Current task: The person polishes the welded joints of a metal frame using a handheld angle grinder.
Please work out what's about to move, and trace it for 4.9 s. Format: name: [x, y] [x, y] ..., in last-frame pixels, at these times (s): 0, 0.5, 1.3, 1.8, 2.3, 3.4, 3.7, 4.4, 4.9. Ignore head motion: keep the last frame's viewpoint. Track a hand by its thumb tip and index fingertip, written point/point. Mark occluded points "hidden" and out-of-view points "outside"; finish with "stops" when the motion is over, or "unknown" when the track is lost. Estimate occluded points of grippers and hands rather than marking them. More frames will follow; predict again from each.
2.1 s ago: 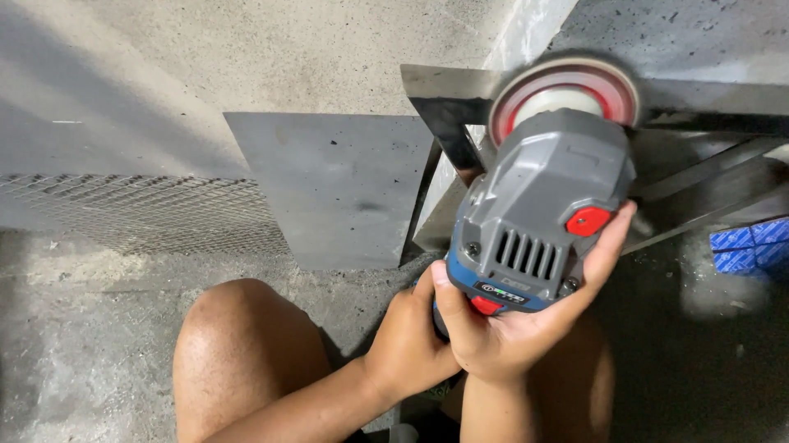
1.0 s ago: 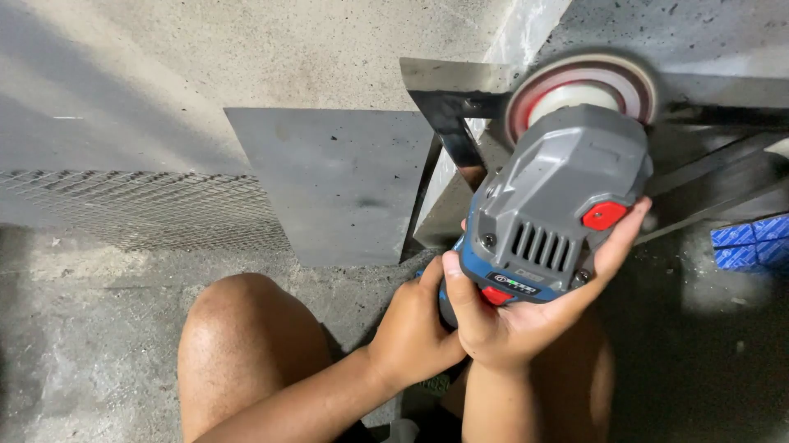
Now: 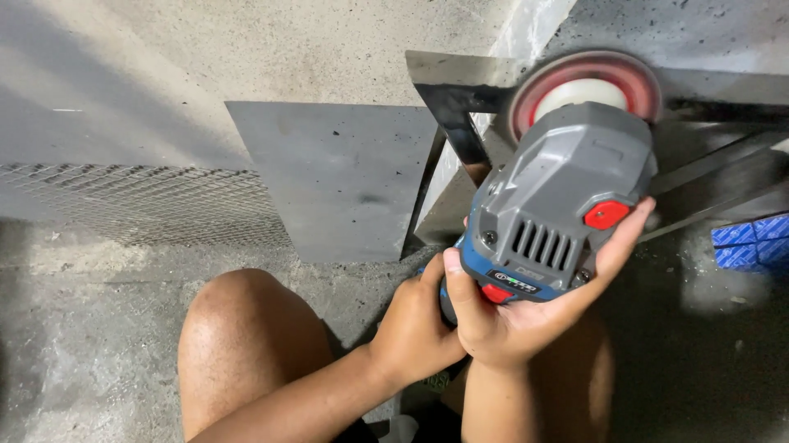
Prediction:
grey and blue angle grinder: [562, 188] [533, 186] [557, 181] [557, 174] [564, 172] [581, 188] [571, 188] [572, 184] [549, 183]
right hand: [462, 258]/[635, 212] [442, 262]/[610, 204] [458, 256]/[635, 198] [457, 252]/[631, 195] [460, 249]/[640, 193] [471, 249]/[651, 219] [467, 252]/[646, 215] [468, 251]/[648, 214] [455, 256]/[631, 197]

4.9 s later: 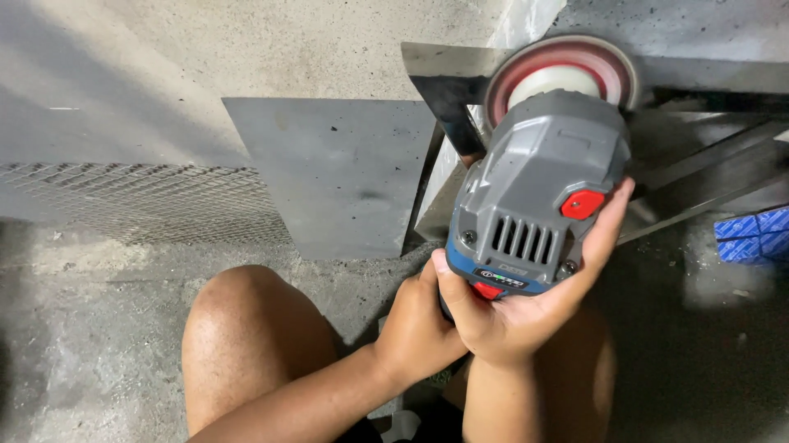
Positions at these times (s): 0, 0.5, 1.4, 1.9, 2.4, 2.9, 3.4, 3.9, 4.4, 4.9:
grey and blue angle grinder: [540, 180] [557, 179] [556, 178] [555, 176] [534, 177] [611, 199] [587, 187] [584, 183] [569, 175] [558, 172]
right hand: [446, 255]/[619, 193] [454, 251]/[629, 198] [456, 253]/[629, 196] [455, 254]/[628, 188] [443, 257]/[615, 191] [499, 253]/[681, 235] [474, 244]/[651, 228] [475, 245]/[653, 216] [464, 244]/[645, 201] [454, 249]/[631, 204]

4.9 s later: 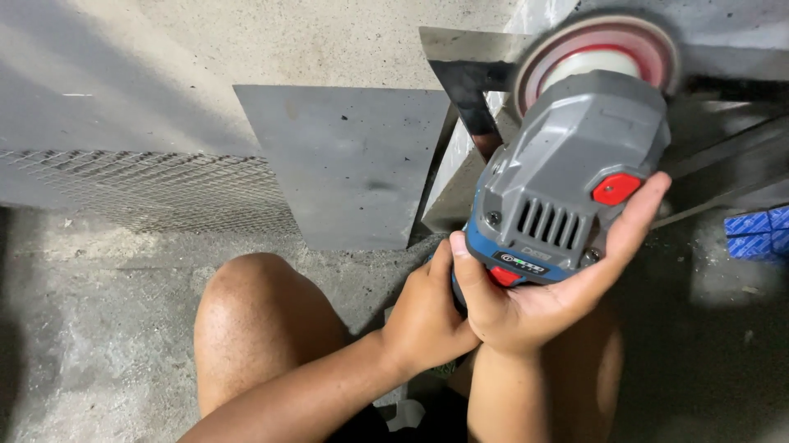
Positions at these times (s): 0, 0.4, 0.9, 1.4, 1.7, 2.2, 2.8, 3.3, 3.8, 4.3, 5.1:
grey and blue angle grinder: [572, 164] [582, 163] [605, 182] [602, 186] [592, 179] [561, 176] [566, 175] [568, 170] [546, 166] [550, 167] [552, 165]
right hand: [465, 240]/[650, 195] [472, 234]/[658, 197] [485, 242]/[688, 224] [489, 245]/[678, 220] [483, 238]/[666, 215] [463, 244]/[638, 204] [464, 243]/[643, 208] [467, 242]/[647, 199] [455, 247]/[628, 182] [457, 239]/[631, 192] [457, 246]/[635, 182]

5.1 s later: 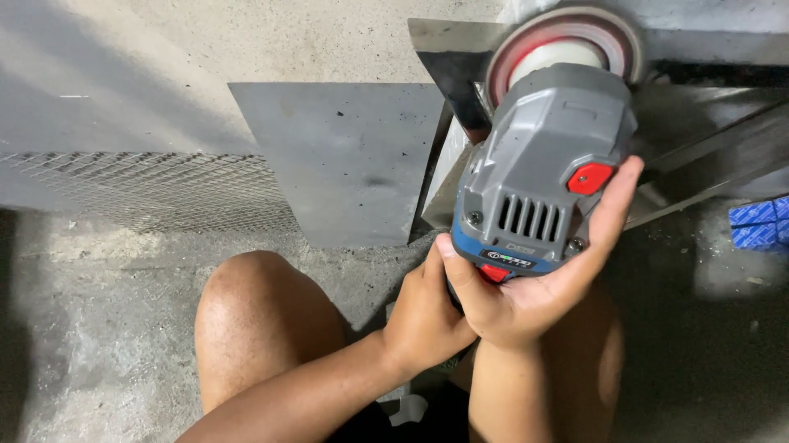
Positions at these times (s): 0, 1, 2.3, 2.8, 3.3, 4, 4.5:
grey and blue angle grinder: [546, 159] [573, 161] [575, 167] [547, 159] [569, 165] [593, 167] [573, 161]
right hand: [450, 241]/[627, 174] [464, 231]/[647, 188] [465, 236]/[643, 200] [448, 234]/[620, 189] [461, 238]/[647, 196] [481, 227]/[663, 209] [469, 230]/[650, 191]

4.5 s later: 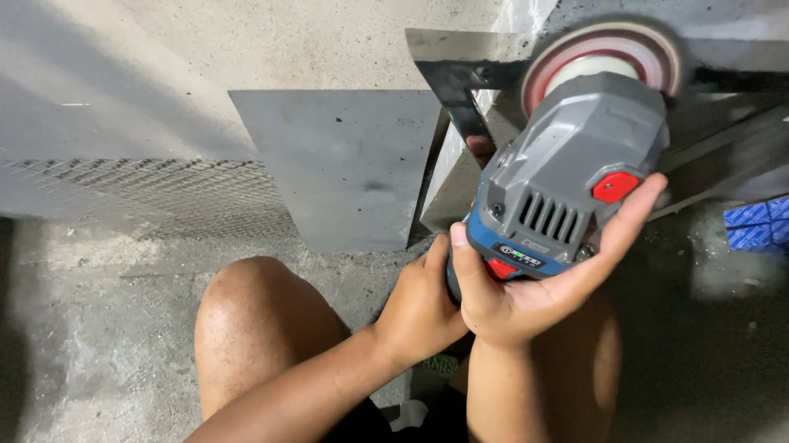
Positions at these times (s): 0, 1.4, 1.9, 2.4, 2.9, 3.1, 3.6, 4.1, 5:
grey and blue angle grinder: [571, 162] [528, 157] [555, 153] [535, 155] [572, 157] [552, 152] [567, 150] [593, 179] [620, 185]
left hand: [478, 297]/[462, 246] [482, 291]/[466, 242] [484, 291]/[466, 239] [484, 289]/[467, 244] [479, 288]/[464, 242] [482, 288]/[466, 236] [481, 294]/[465, 239] [472, 303]/[466, 256] [477, 316]/[475, 245]
right hand: [468, 231]/[647, 191] [446, 238]/[613, 175] [455, 229]/[638, 176] [447, 238]/[616, 170] [465, 223]/[651, 182] [453, 228]/[630, 181] [461, 226]/[648, 190] [486, 230]/[661, 218] [561, 277]/[562, 190]

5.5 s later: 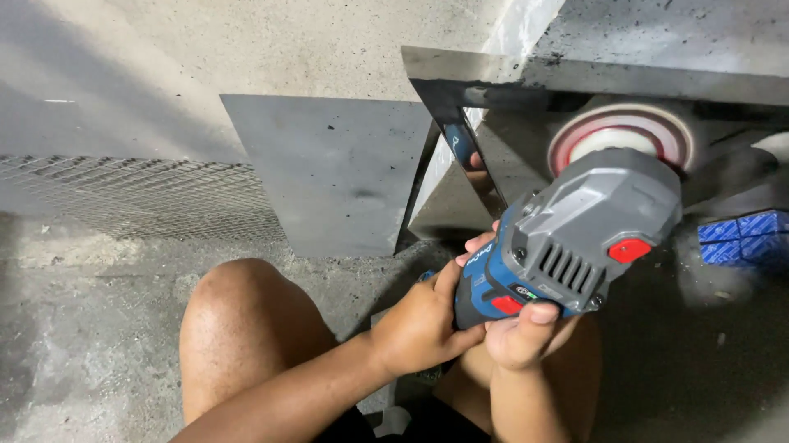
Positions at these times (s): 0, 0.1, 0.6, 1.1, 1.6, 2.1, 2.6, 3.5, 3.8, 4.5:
grey and blue angle grinder: [584, 226] [575, 223] [571, 207] [551, 199] [527, 193] [575, 197] [539, 189] [556, 183] [563, 179] [582, 183]
right hand: [537, 304]/[555, 228] [520, 306]/[586, 239] [520, 313]/[602, 246] [513, 310]/[583, 234] [501, 308]/[565, 224] [532, 306]/[604, 228] [513, 311]/[580, 221] [518, 306]/[588, 215] [524, 301]/[592, 212] [547, 301]/[616, 230]

